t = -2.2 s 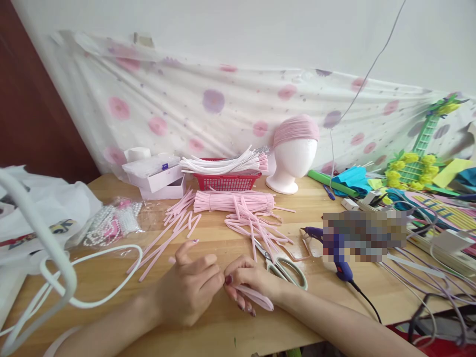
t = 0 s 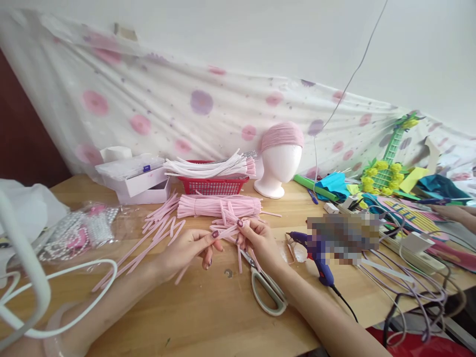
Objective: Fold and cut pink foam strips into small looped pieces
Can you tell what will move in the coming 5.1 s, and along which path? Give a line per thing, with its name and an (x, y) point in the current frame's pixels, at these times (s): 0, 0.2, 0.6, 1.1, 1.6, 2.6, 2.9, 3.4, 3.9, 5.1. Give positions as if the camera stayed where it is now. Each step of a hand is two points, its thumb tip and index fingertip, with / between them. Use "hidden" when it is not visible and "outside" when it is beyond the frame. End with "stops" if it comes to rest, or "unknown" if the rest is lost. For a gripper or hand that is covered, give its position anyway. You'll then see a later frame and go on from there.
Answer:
pink foam strip: (222, 234) (223, 233) (223, 240) (226, 244) (214, 238) (219, 243) (221, 240) (223, 247) (227, 255) (220, 258)
left hand: (222, 236)/(218, 252) (221, 236)/(219, 245) (228, 240)/(228, 253) (226, 247)/(226, 257) (213, 243)/(210, 253) (209, 250)/(208, 258) (215, 245)/(219, 253) (218, 252)/(220, 267) (219, 261)/(217, 279) (219, 265)/(219, 278)
right hand: (238, 221)/(240, 236) (246, 216)/(248, 235) (238, 229)/(224, 242) (232, 239)/(224, 253) (243, 223)/(234, 232) (256, 216)/(261, 233) (258, 214)/(263, 233) (247, 225)/(256, 245) (223, 250)/(230, 269) (266, 217)/(269, 241)

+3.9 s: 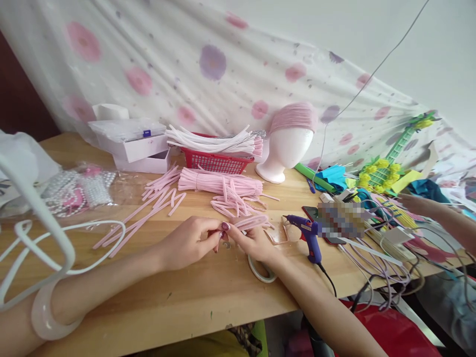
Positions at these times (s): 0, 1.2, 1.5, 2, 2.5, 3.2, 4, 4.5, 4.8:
pink foam strip: (229, 228) (221, 230) (223, 221) (224, 222) (220, 228) (211, 211) (218, 217) (242, 203) (243, 204)
left hand: (222, 233)/(218, 248) (220, 236)/(219, 247) (221, 227)/(221, 239) (220, 229)/(221, 239) (217, 231)/(216, 244) (204, 214)/(203, 227) (219, 218)/(221, 230) (186, 197)/(184, 197) (185, 202)/(176, 204)
right hand: (227, 223)/(231, 241) (274, 196)/(272, 219) (238, 206)/(245, 219) (226, 214)/(221, 219) (244, 208)/(219, 206) (237, 219)/(244, 233) (222, 215)/(214, 220) (254, 195)/(249, 196) (253, 196)/(250, 201)

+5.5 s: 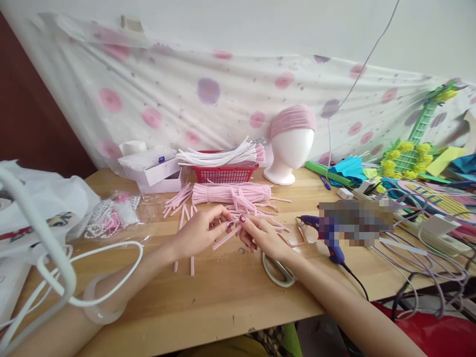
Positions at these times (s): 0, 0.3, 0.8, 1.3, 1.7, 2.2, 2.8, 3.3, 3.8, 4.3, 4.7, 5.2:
pink foam strip: (231, 233) (233, 223) (231, 218) (230, 221) (231, 233) (231, 219) (233, 218) (245, 246) (239, 249) (233, 249) stops
left hand: (231, 222)/(231, 223) (230, 230)/(233, 226) (218, 218)/(221, 223) (218, 218)/(212, 230) (228, 233)/(233, 237) (211, 218)/(215, 222) (211, 220)/(212, 226) (228, 243)/(223, 249) (226, 248)/(223, 255) (223, 247)/(221, 255) (221, 242)/(222, 248) (224, 246)/(225, 250)
right hand: (240, 216)/(242, 235) (240, 214)/(242, 232) (242, 213)/(248, 227) (242, 226)/(247, 234) (238, 237)/(242, 239) (248, 220)/(253, 234) (248, 214)/(255, 232) (238, 232)/(240, 264) (243, 257)/(243, 265) (239, 254)/(236, 263) (238, 250)/(235, 258) (238, 249)/(237, 256)

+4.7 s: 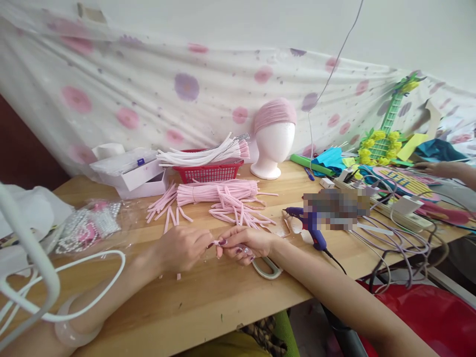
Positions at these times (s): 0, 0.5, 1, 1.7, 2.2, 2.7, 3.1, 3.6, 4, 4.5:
pink foam strip: (216, 242) (219, 244) (221, 249) (219, 248) (219, 248) (212, 235) (226, 234) (226, 243) (203, 266) (222, 248)
left hand: (206, 242)/(208, 248) (209, 245)/(212, 249) (210, 251)/(210, 260) (210, 251)/(207, 258) (212, 249)/(209, 263) (208, 229)/(210, 240) (213, 234)/(222, 230) (213, 244)/(213, 249) (211, 255)/(205, 267) (206, 240)/(210, 244)
right hand: (223, 248)/(221, 257) (224, 248)/(222, 254) (226, 251)/(225, 261) (222, 251)/(221, 262) (223, 249)/(223, 260) (221, 242)/(223, 253) (226, 234)/(227, 241) (226, 242)/(228, 251) (221, 259)/(225, 266) (220, 246)/(218, 258)

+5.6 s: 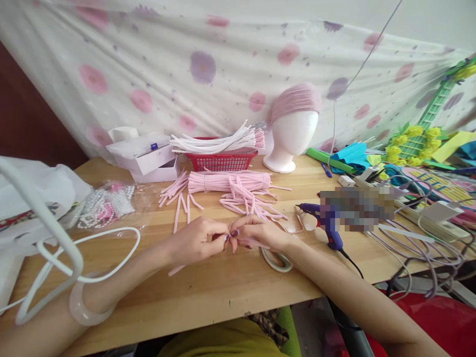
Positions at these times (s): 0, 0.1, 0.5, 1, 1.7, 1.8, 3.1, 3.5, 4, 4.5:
pink foam strip: (231, 236) (235, 231) (230, 235) (220, 226) (228, 218) (228, 214) (225, 238) (223, 240) (220, 226) (222, 228)
left hand: (223, 238)/(227, 252) (226, 233)/(229, 245) (225, 237)/(224, 249) (219, 228)/(211, 238) (218, 218)/(209, 233) (218, 214)/(211, 229) (230, 235)/(229, 249) (230, 233)/(228, 250) (219, 228)/(221, 242) (226, 228)/(226, 239)
right hand: (238, 237)/(235, 246) (239, 233)/(238, 244) (233, 235)/(234, 248) (230, 228)/(237, 240) (240, 207)/(242, 224) (241, 205)/(247, 220) (232, 227)/(233, 239) (232, 231)/(236, 244) (240, 207)/(242, 212) (231, 219)/(229, 233)

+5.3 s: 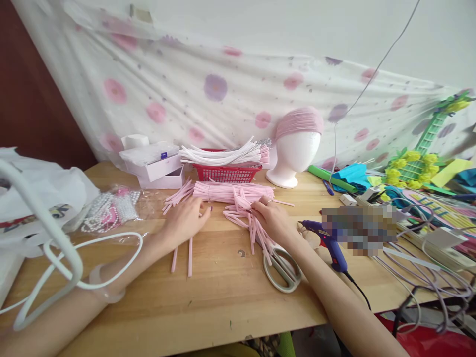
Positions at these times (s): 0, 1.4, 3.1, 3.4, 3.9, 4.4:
pink foam strip: (190, 244) (230, 234) (231, 240) (232, 253) (229, 245) (235, 243)
left hand: (212, 212)/(207, 212) (227, 231)/(223, 247) (233, 240)/(227, 261) (231, 252)/(225, 276) (225, 249)/(214, 267) (232, 246)/(229, 262)

